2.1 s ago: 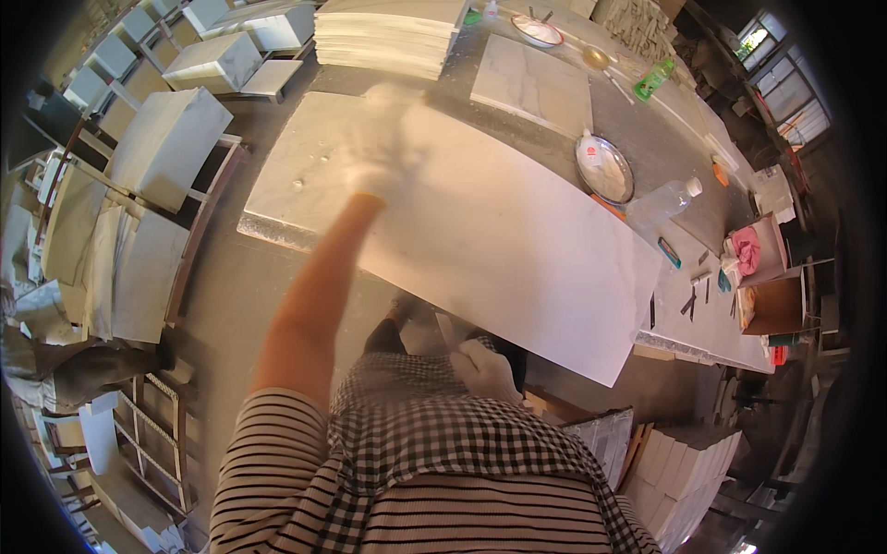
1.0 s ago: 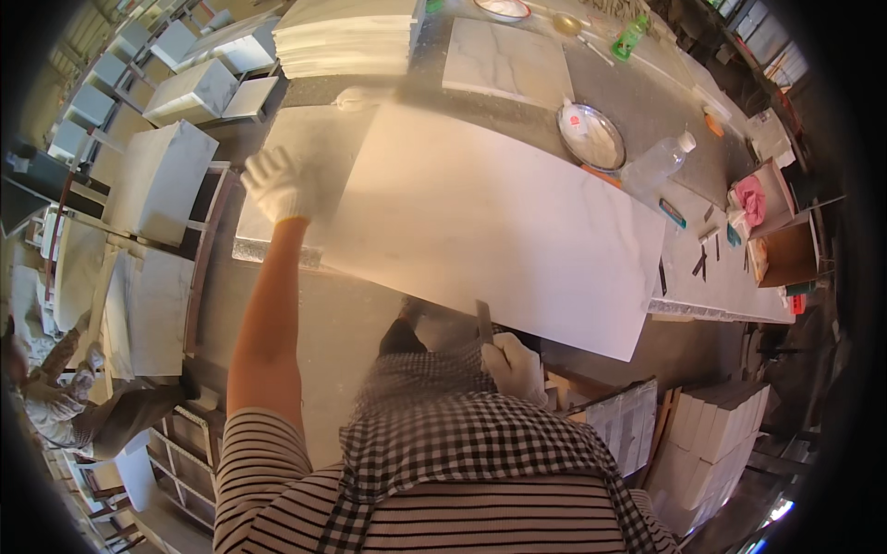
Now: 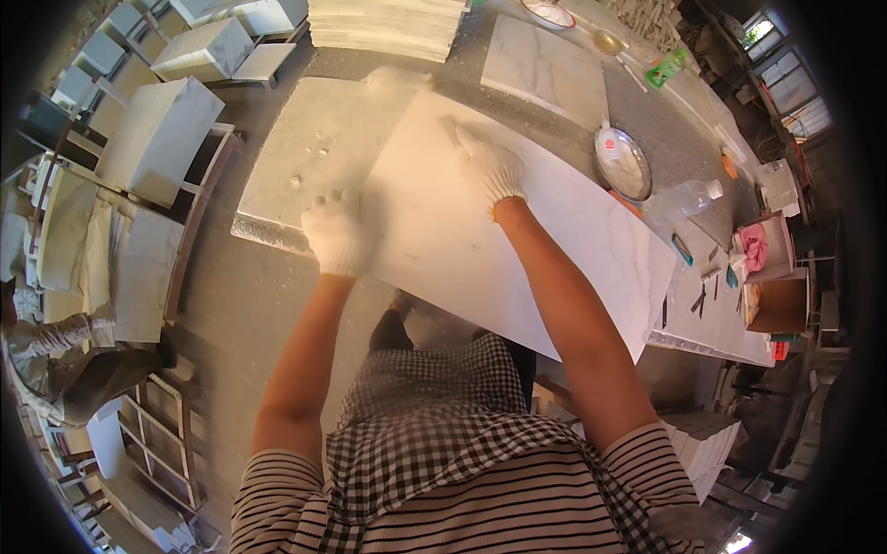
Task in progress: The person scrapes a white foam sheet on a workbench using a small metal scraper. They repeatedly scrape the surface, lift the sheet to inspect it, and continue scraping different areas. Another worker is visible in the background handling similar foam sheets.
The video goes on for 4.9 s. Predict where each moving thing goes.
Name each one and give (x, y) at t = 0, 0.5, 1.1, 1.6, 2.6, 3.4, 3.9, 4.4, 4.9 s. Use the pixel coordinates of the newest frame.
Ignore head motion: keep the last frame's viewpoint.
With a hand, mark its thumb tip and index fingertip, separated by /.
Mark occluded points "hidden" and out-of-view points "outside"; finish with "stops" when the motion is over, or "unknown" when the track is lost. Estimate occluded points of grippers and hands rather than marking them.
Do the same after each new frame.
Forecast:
wide metal scraper blade: (455, 136) (445, 138) (439, 139) (407, 158) (415, 139) (436, 162) (511, 211) (556, 248) (515, 281)
left hand: (368, 194)/(351, 201) (367, 195)/(351, 203) (367, 194)/(352, 201) (367, 194)/(353, 201) (362, 196)/(350, 201) (361, 194)/(347, 204) (386, 207)/(365, 195) (492, 186)/(459, 141) (302, 221)/(284, 211)
right hand: (462, 148)/(454, 125) (450, 146)/(438, 124) (442, 146)/(428, 138) (420, 159)/(414, 148) (414, 142)/(407, 127) (440, 164)/(444, 159) (517, 230)/(519, 207) (555, 281)/(562, 250) (511, 311)/(524, 273)

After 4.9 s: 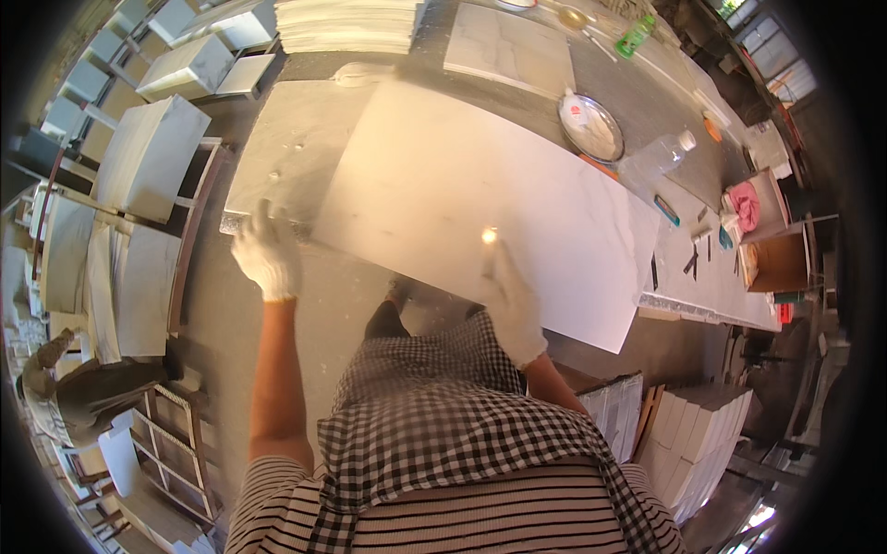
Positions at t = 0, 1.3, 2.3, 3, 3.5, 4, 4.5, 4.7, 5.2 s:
wide metal scraper blade: (489, 249) (562, 226) (568, 335) (557, 314) (547, 306) (547, 303) (522, 323) (475, 335) (494, 363)
left hand: (283, 212)/(267, 205) (388, 197)/(356, 158) (505, 192)/(487, 142) (561, 256)/(557, 202) (457, 121)/(419, 86) (565, 191)/(552, 156) (534, 232)/(539, 189) (465, 174)/(449, 130) (546, 362)/(570, 331)
right hand: (488, 279)/(498, 241) (553, 250)/(550, 244) (559, 359)/(552, 353) (555, 339)/(545, 337) (546, 333)/(543, 328) (542, 329)/(542, 321) (522, 347)/(522, 343) (488, 361)/(490, 356) (507, 377)/(510, 370)

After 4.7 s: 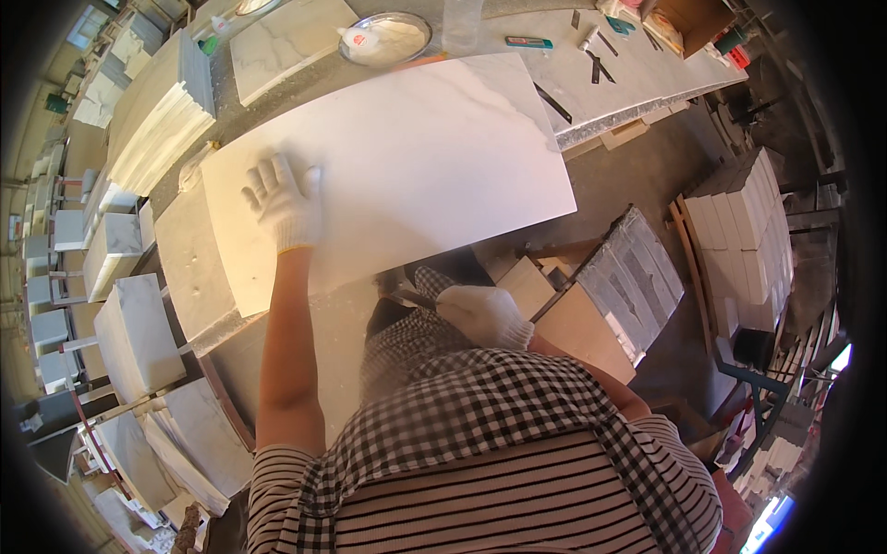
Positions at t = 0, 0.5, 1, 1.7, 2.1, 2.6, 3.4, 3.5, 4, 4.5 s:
wide metal scraper blade: (416, 296) (434, 315) (463, 251) (410, 229) (357, 244) (247, 318) (284, 284) (274, 290) (251, 305) (255, 326)
narrow dark metal blade: (553, 102) (553, 102) (553, 102) (553, 102) (553, 102) (554, 110) (562, 102) (572, 102) (328, 258) (241, 369)
left hand: (317, 171)/(278, 151) (517, 267)/(517, 223) (418, 257)/(410, 240) (426, 261)/(433, 264) (376, 267)/(389, 273) (266, 317)/(281, 316) (309, 299)/(319, 298) (295, 303)/(306, 300) (267, 318)/(282, 315) (283, 339)/(284, 334)
right hand: (443, 311)/(444, 304) (458, 319)/(455, 311) (467, 293)/(462, 288) (424, 269)/(417, 244) (551, 127)/(549, 105) (572, 114)/(570, 101) (571, 101)/(570, 93) (575, 99)/(575, 89) (393, 212)/(385, 198) (290, 315)/(286, 303)

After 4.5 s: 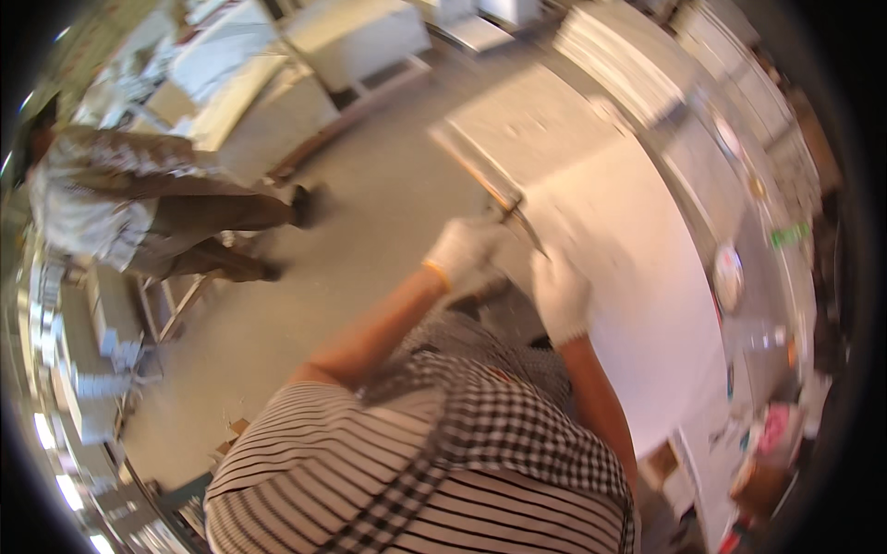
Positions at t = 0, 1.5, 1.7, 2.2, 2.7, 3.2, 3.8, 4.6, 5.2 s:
wide metal scraper blade: (507, 212) (471, 206) (483, 172) (481, 167) (477, 168) (481, 169) (478, 166) (520, 197) (539, 253)
narrow dark metal blade: (534, 238) (511, 213) (507, 187) (497, 159) (498, 155) (481, 162) (496, 155) hidden hidden
left hand: (503, 246)/(501, 244) (457, 221)/(460, 235) (471, 181)/(471, 196) (467, 177)/(466, 189) (465, 180)/(462, 187) (456, 184)/(457, 188) (474, 172)/(471, 177) (504, 194)/(496, 219) (521, 242)/(495, 262)
right hand: (538, 256)/(542, 247) (513, 234)/(517, 240) (512, 207)/(515, 209) (497, 192)/(499, 192) (492, 191)/(496, 188) (485, 192)/(490, 190) (487, 190)/(492, 189) (512, 224)/(500, 229) (519, 264)/(513, 278)

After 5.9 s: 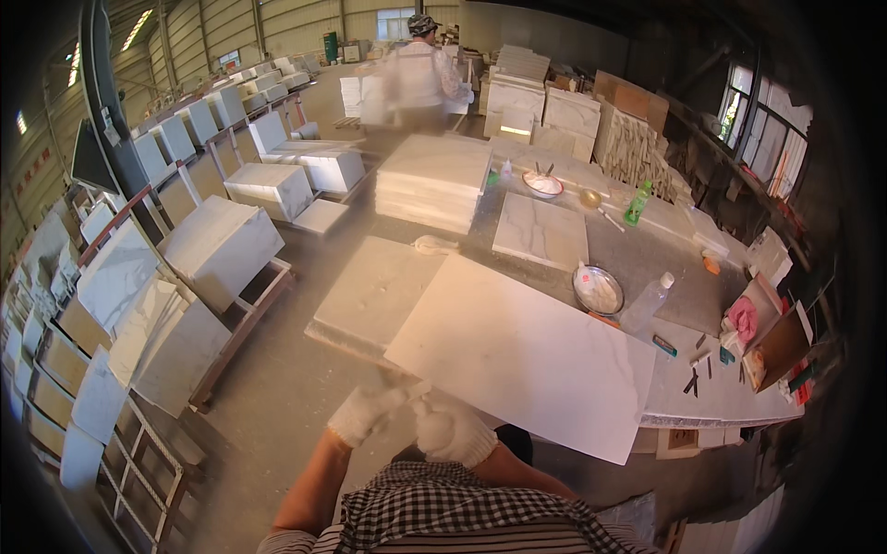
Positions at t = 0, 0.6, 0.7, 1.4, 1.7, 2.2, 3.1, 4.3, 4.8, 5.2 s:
wide metal scraper blade: (414, 391) (428, 389) (424, 394) (425, 392) (415, 379) (409, 393) (449, 397) (521, 445) (574, 406) (602, 320)
narrow dark metal blade: hidden hidden hidden hidden (439, 372) (419, 402) (664, 383) stops
left hand: (404, 389)/(394, 414) (408, 393)/(409, 409) (414, 391)/(406, 412) (410, 392)/(398, 416) (413, 397)/(409, 411) (399, 414)/(396, 424) (443, 421)/(444, 429) (494, 463)/(488, 471) (503, 430)/(502, 422) (532, 393)/(536, 368)
right hand: (421, 400)/(419, 412) (423, 402)/(421, 414) (420, 407)/(417, 418) (448, 391)/(439, 402) (443, 394)/(444, 401) (430, 408)/(423, 397) (657, 393)/(655, 395) (544, 425)/(527, 430) (561, 421)/(552, 424) (607, 330)/(605, 331)

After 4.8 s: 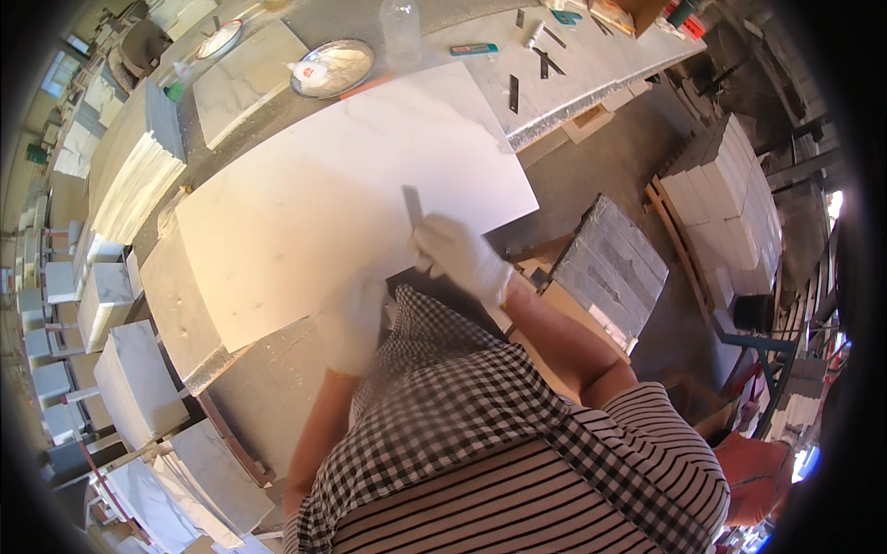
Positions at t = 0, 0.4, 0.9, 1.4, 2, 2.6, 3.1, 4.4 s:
wide metal scraper blade: (413, 209) (370, 88) (369, 77) (365, 75) (411, 108) (446, 165) (443, 164) (453, 131)
left hand: (376, 294)/(370, 284) (368, 227)/(345, 203) (373, 229)/(348, 205) (372, 229)/(348, 205) stops
right hand: (413, 239)/(410, 247) (386, 92)/(386, 93) (383, 69)/(389, 74) (372, 72)/(383, 76) (434, 108)/(438, 117) (465, 168)/(464, 169) (466, 171)/(464, 168) (449, 142)/(441, 135)

